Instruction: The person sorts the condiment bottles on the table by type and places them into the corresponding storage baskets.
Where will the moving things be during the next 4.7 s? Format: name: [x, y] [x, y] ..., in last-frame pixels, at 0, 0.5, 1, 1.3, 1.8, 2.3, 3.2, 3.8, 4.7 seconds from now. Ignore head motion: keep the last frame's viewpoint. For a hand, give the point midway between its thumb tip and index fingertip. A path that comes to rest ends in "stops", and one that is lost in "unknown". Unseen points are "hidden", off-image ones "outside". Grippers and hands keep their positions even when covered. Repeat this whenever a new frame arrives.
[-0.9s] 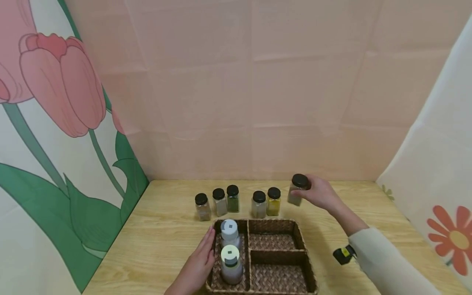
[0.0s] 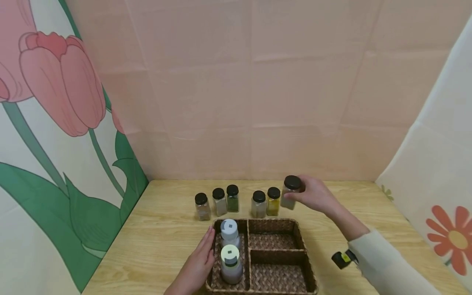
black-lidded jar of gray-green spice: [290, 192] [286, 195] [281, 198] [278, 202] [273, 208] [267, 213] [260, 222] [257, 225] [257, 231]
right hand: [299, 190] [294, 194] [290, 197] [287, 201] [281, 207] [277, 213] [268, 221] [265, 225] [265, 233]

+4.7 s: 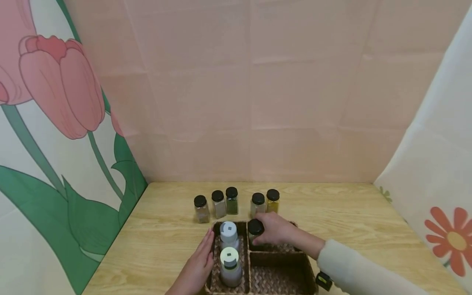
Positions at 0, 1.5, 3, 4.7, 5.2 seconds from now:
right hand: [265, 235] [264, 228] [288, 200] unknown

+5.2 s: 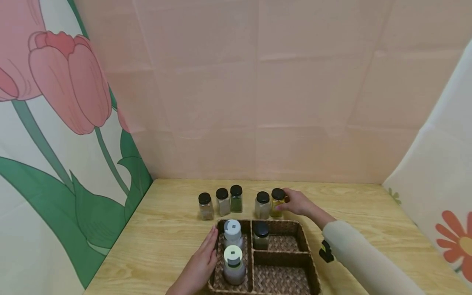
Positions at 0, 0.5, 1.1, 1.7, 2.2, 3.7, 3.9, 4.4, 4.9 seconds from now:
black-lidded jar of yellow spice: hidden [279, 200] [285, 194] [285, 194] [284, 195] [279, 209] [280, 211] [279, 219] [278, 225]

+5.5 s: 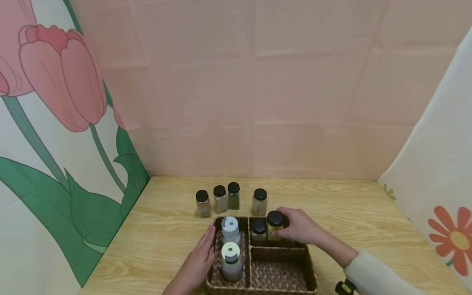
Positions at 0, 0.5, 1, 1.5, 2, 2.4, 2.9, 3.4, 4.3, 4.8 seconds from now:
right hand: [283, 227] [283, 233] [284, 235] [283, 234] [282, 227] [284, 211] [281, 200] [278, 196] [271, 198] [270, 203]

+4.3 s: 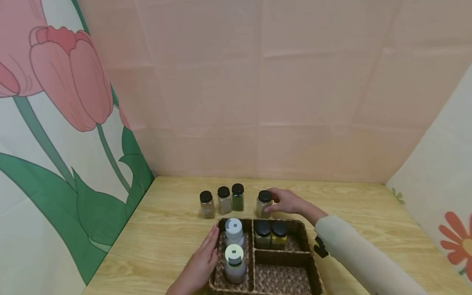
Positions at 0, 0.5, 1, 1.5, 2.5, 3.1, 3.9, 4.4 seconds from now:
black-lidded jar of pale spice: [264, 204] [264, 204] [267, 204] [272, 197] [281, 194] [287, 201] [296, 207] [298, 213]
right hand: [276, 200] [275, 205] [277, 205] [282, 197] [291, 195] [297, 202] [305, 207] [308, 212]

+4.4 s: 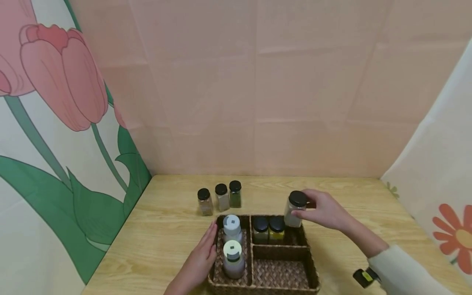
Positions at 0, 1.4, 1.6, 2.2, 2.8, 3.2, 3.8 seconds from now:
black-lidded jar of pale spice: [295, 209] [294, 224] [294, 225] [293, 226] [293, 229] stops
right hand: [304, 208] [302, 223] [301, 224] [299, 225] [300, 228] stops

